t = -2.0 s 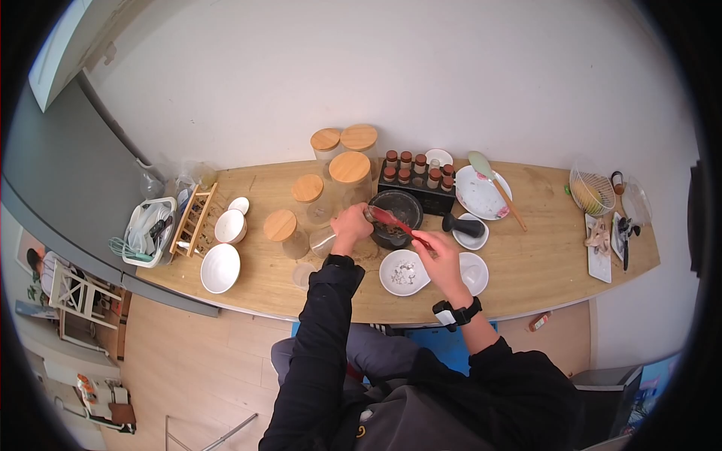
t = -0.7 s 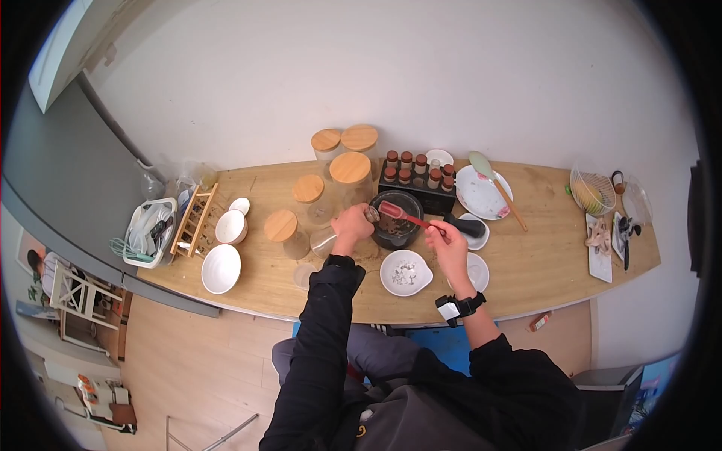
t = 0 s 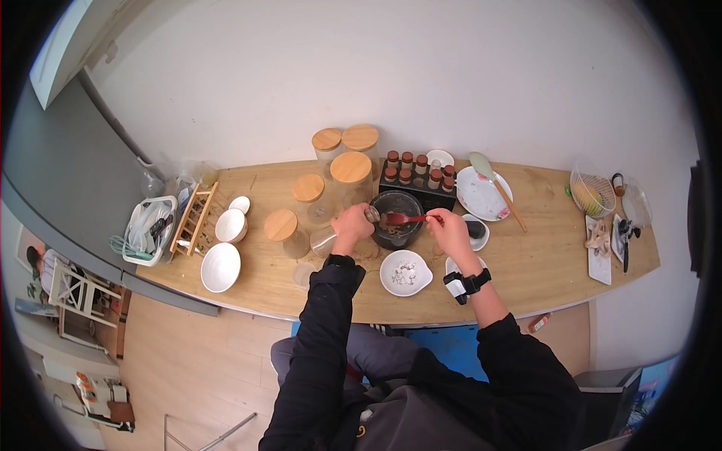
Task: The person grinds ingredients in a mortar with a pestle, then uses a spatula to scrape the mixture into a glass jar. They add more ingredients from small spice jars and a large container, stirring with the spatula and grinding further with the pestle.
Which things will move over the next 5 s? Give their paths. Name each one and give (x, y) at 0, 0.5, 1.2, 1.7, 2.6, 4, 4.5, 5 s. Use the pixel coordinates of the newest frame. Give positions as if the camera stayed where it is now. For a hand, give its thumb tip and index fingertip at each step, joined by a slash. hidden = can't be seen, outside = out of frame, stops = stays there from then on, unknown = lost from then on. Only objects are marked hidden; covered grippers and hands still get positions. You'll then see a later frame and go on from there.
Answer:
small red spatula: (411, 219) (407, 218) (398, 213) (391, 207) (392, 200) (410, 207) (412, 203) (494, 203)
right hand: (431, 218)/(430, 214) (430, 222)/(426, 220) (420, 220)/(419, 213) (415, 195)/(412, 195) (411, 188)/(407, 186) (444, 205)/(437, 205) (447, 202)/(441, 199) (504, 207)/(501, 206)

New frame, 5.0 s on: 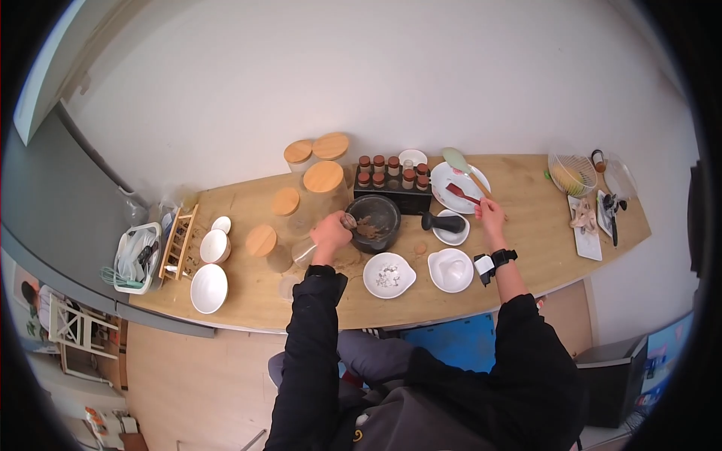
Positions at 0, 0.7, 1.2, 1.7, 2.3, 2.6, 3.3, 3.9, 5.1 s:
small glass spice jar: (347, 221) (342, 220) (309, 222) (302, 227) (306, 223) (308, 227) (315, 226) (320, 227) (327, 228)
green silicone spoon with wooden handle: (472, 176) (472, 176) (471, 178) (497, 190) (416, 216) (392, 207) (382, 202) (382, 207) (376, 209)
left hand: (343, 232)/(347, 223) (340, 232)/(343, 221) (320, 232)/(314, 226) (317, 232)/(311, 228) (321, 231)/(315, 226) (322, 234)/(316, 229) (327, 235)/(323, 228) (331, 237)/(328, 225) (337, 239)/(333, 226)
right hand: (482, 199)/(478, 198) (491, 202)/(499, 190) (488, 200)/(491, 195) (520, 213)/(523, 211) (457, 200)/(461, 193) (429, 182)/(429, 181) (417, 173)/(415, 171) (418, 177)/(421, 173) (407, 185)/(411, 176)

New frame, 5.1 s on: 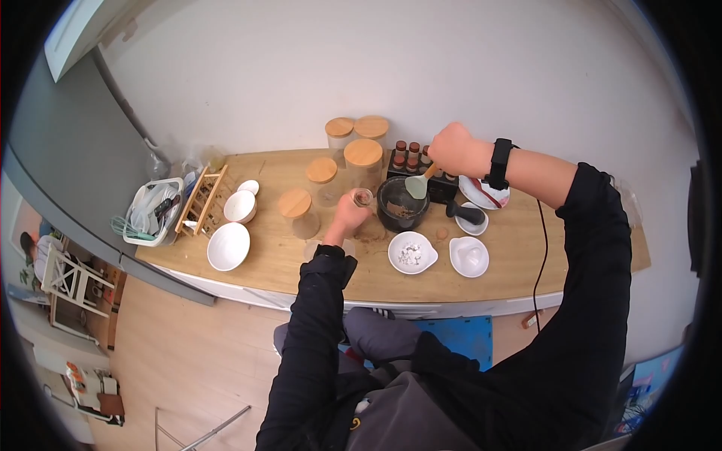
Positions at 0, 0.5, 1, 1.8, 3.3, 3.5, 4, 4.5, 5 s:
small glass spice jar: (362, 198) (356, 198) (365, 197) (364, 197) (381, 195) stops
green silicone spoon with wooden handle: (429, 174) (434, 196) (434, 208) (436, 211) (450, 208) (451, 202) (446, 202) (439, 191) (446, 184)
right hand: (447, 166)/(451, 159) (453, 184)/(465, 186) (460, 212)/(456, 209) (460, 221)/(461, 218) (471, 220)/(465, 218) (476, 214)/(469, 212) (472, 211)/(466, 211) (470, 203)/(466, 194) (474, 193)/(471, 186)

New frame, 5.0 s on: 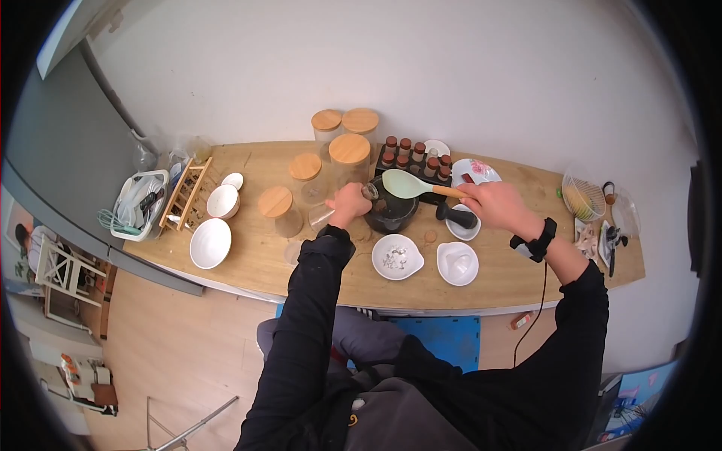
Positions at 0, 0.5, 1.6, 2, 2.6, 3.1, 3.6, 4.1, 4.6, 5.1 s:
green silicone spoon with wooden handle: (435, 189) (430, 180) (425, 204) (430, 207) (433, 196) (440, 185) (433, 189) (422, 208) (422, 209) (435, 206)
right hand: (466, 202)/(464, 192) (453, 177)/(455, 175) (451, 207)/(447, 207) (456, 213)/(452, 213) (466, 205)/(462, 196) (472, 194)/(468, 185) (456, 188)/(459, 187) (448, 215)/(447, 211) (449, 222)/(447, 216) (461, 224)/(459, 215)

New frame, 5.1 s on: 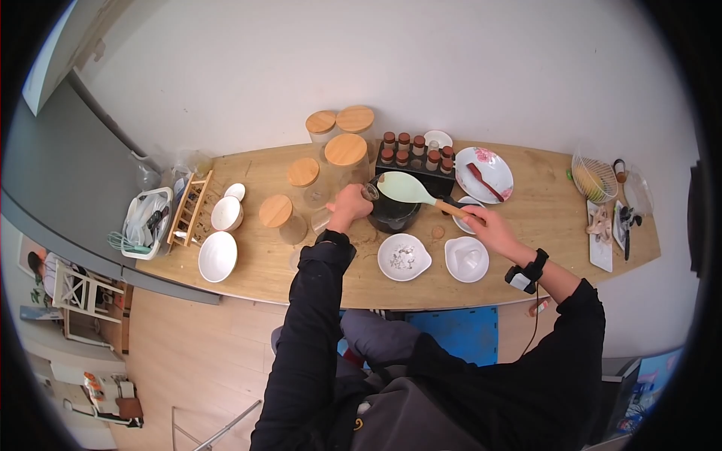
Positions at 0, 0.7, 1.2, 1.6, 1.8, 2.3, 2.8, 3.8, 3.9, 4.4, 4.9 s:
small glass spice jar: (369, 193) (370, 192) (370, 193) (369, 193) (370, 191) (368, 192) (369, 193) (325, 195) (323, 195) (315, 196) (315, 194)
green silicone spoon with wooden handle: (438, 203) (440, 196) (432, 185) (424, 197) (423, 206) (424, 210) (432, 200) (436, 203) (425, 211) (386, 244) (376, 250)
left hand: (363, 210)/(365, 198) (363, 210)/(366, 199) (364, 208)/(366, 197) (364, 204)/(365, 196) (366, 203)/(368, 197) (365, 208)/(365, 199) (363, 209)/(365, 198) (335, 208)/(330, 197) (333, 208)/(327, 195) (326, 211)/(320, 199) (325, 210)/(318, 201)
right hand: (466, 220)/(464, 210) (473, 208)/(469, 196) (459, 192)/(458, 188) (454, 196)/(457, 194) (451, 211)/(448, 206) (453, 224)/(449, 213) (467, 217)/(461, 202) (470, 218)/(464, 206) (461, 226)/(453, 212) (420, 254)/(403, 245) (404, 273)/(388, 249)

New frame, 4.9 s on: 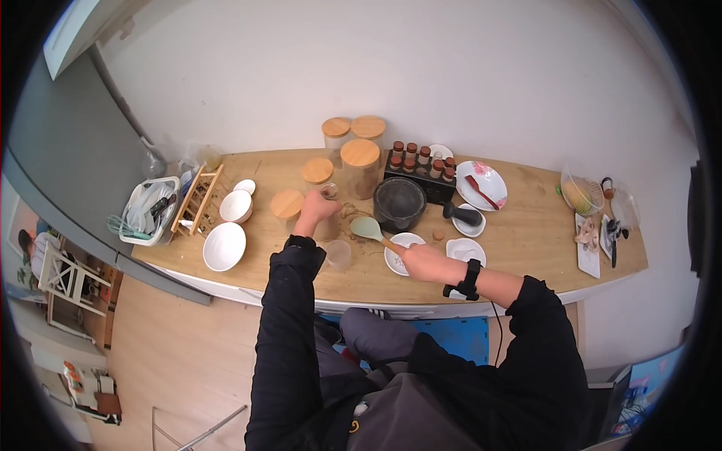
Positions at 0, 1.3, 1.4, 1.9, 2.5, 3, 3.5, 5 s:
green silicone spoon with wooden handle: (386, 242) (370, 202) (368, 201) (370, 212) (367, 216) (366, 205) (364, 207) (371, 225)
right hand: (411, 265)/(396, 243) (397, 218)/(388, 209) (393, 219)/(384, 210) (388, 227)/(386, 225) (391, 226)/(389, 225) (385, 224)/(383, 223) (380, 229)/(378, 228) (383, 255)/(378, 252)

